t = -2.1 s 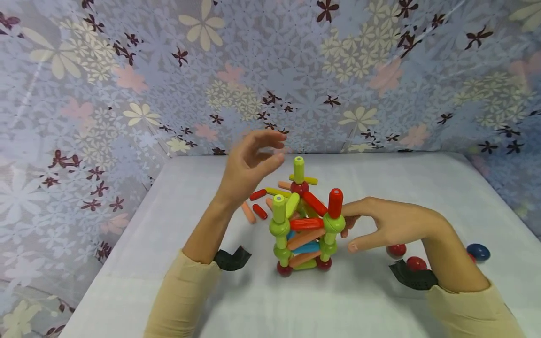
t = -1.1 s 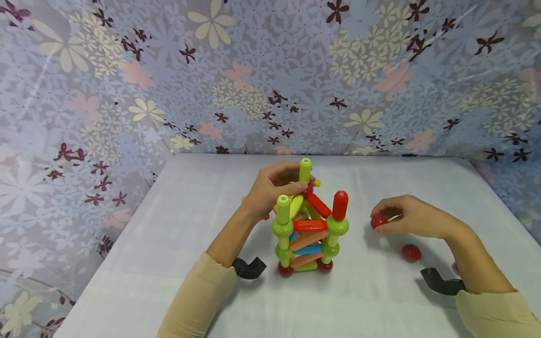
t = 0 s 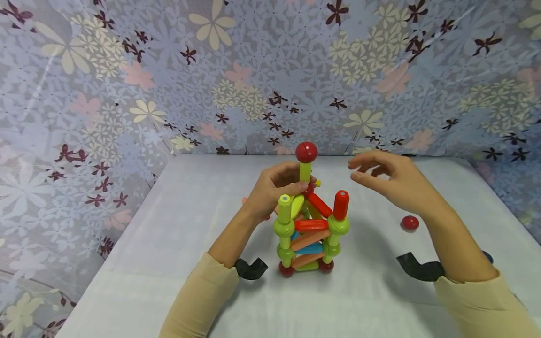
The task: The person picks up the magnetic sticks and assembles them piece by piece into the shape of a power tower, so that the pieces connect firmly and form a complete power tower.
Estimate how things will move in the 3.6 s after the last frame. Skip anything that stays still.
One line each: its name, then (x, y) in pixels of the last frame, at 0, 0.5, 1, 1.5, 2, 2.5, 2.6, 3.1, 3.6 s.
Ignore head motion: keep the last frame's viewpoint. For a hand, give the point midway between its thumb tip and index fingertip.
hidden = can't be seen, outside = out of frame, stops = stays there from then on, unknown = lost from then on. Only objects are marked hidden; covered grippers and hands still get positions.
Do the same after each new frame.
red magnetic ball: (306, 152) (306, 152) (292, 148) stops
red magnetic ball: (410, 223) (413, 219) (379, 187) (343, 166) (351, 164) stops
blue magnetic ball: (488, 257) (488, 257) (488, 257) (488, 257) (488, 257) (488, 257) (488, 257) (474, 250) (402, 195)
short red magnetic stick: (341, 205) (341, 205) (340, 185) stops
right hand: (357, 170) (404, 223) (382, 185) (350, 169) (356, 172) (431, 205) (444, 221) (464, 244) (403, 194)

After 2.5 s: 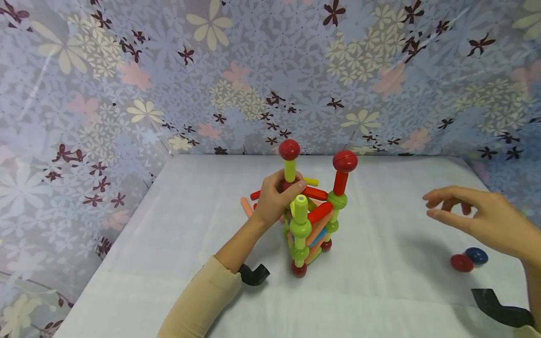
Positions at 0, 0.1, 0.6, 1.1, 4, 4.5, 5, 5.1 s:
blue magnetic ball: (476, 255) (476, 255) (469, 249) (396, 193) (280, 189) stops
long yellow magnetic stick: (309, 181) (309, 181) (309, 181) (309, 181) hidden (329, 155) (313, 176) (312, 176)
left hand: (308, 183) (308, 183) (307, 183) (307, 183) (301, 174) stops
right hand: (426, 204) (440, 220) (460, 243) (398, 193) unknown

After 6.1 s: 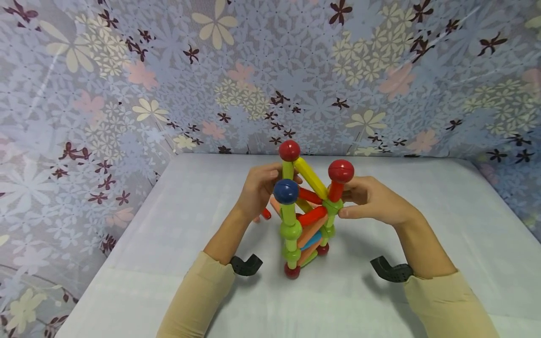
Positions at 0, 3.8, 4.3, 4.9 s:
magnetic stick tower: (308, 219) hidden (297, 218) (302, 215)
red magnetic ball: (289, 151) (263, 183) (263, 183) (276, 188)
red magnetic ball: (341, 171) (302, 153) (302, 153) (292, 149)
blue magnetic ball: (286, 192) (323, 195) (323, 195) (336, 179)
short red magnetic stick: (336, 192) (300, 173) (300, 173) (292, 169)
long yellow magnetic stick: (310, 177) (309, 203) stops
right hand: (339, 203) (324, 189) (321, 192) (336, 207)

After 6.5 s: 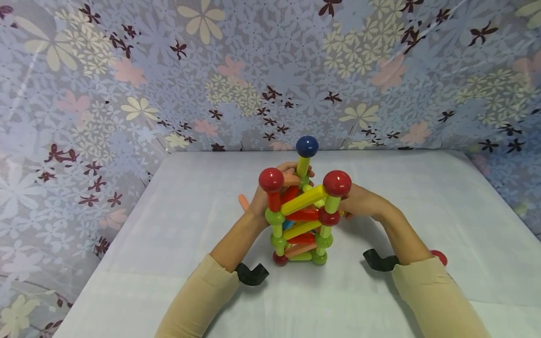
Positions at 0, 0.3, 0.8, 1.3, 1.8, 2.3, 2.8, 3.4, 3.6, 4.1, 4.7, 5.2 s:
red magnetic ball: (336, 183) (336, 183) (336, 183) (336, 183) (336, 183) (335, 172) (339, 169) stops
red magnetic ball: (271, 179) (271, 179) (271, 179) (271, 179) (271, 179) (274, 180) (281, 186) stops
blue magnetic ball: (307, 146) (307, 146) (307, 146) (307, 146) (307, 146) (291, 141) stops
long yellow magnetic stick: (342, 213) (340, 160) (318, 169) (314, 170) stops
short red magnetic stick: hidden hidden hidden hidden hidden hidden (260, 211) (265, 194) (266, 136) (315, 155) stops
left hand: (306, 171) (307, 173) (303, 169) (304, 168) (301, 167) (297, 165) (276, 199) (279, 195) (280, 148) (325, 162) (298, 172) (299, 199)
right hand: (338, 205) (341, 177) (325, 183) (325, 185) (332, 187) (333, 199) stops

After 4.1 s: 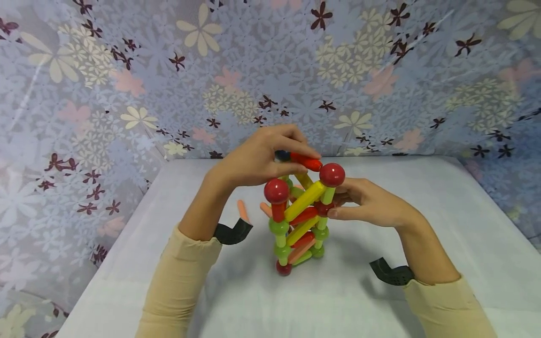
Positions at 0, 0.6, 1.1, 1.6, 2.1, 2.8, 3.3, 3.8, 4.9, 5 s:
short lime green magnetic stick: hidden hidden hidden (266, 153) (281, 162) (281, 164) (272, 173) (280, 174) (280, 167) (280, 167)
left hand: (318, 168) (294, 178) (295, 205) (275, 157) (286, 155) (298, 134) (296, 153) (308, 154) (281, 159) (280, 159)

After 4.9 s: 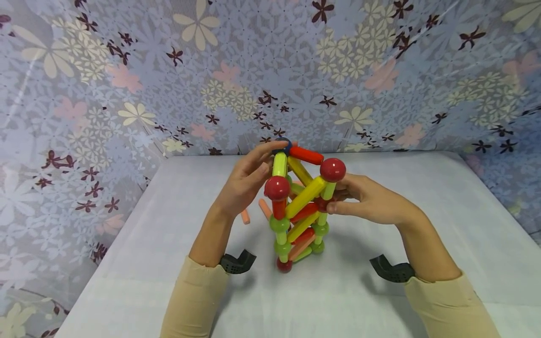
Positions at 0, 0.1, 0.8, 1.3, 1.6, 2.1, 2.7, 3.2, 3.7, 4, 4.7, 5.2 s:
red magnetic ball: (332, 170) (332, 170) (332, 170) (332, 170) (332, 170) (332, 170) (332, 170) (332, 170) (332, 170) (332, 170) (335, 186) (334, 186)
blue magnetic ball: (283, 146) (283, 146) (283, 146) (283, 146) (283, 146) (283, 146) (283, 146) (283, 146) (283, 146) (289, 148) (296, 150) (295, 151)
long yellow magnetic stick: (305, 197) (305, 197) (305, 197) (305, 197) (305, 197) (305, 197) (305, 197) (305, 197) (305, 197) (305, 197) (302, 207) (301, 208)
short red magnetic stick: (306, 155) (306, 155) (306, 155) (306, 155) (306, 155) (306, 155) (306, 155) (306, 155) (306, 155) (306, 155) (314, 167) (313, 167)
short red magnetic stick: hidden hidden hidden hidden hidden hidden (250, 135) (307, 175) (309, 176) (304, 176) (302, 188) (301, 187)
left hand: (282, 156) (280, 156) (281, 163) (281, 161) (278, 163) (283, 198) (261, 130) (329, 174) (328, 176) (315, 162) (307, 162) (293, 176)
right hand: (329, 199) (329, 198) (337, 176) (330, 170) (326, 195) (323, 213) (322, 215) (321, 216) (320, 215) (321, 215) (321, 226) (320, 226)

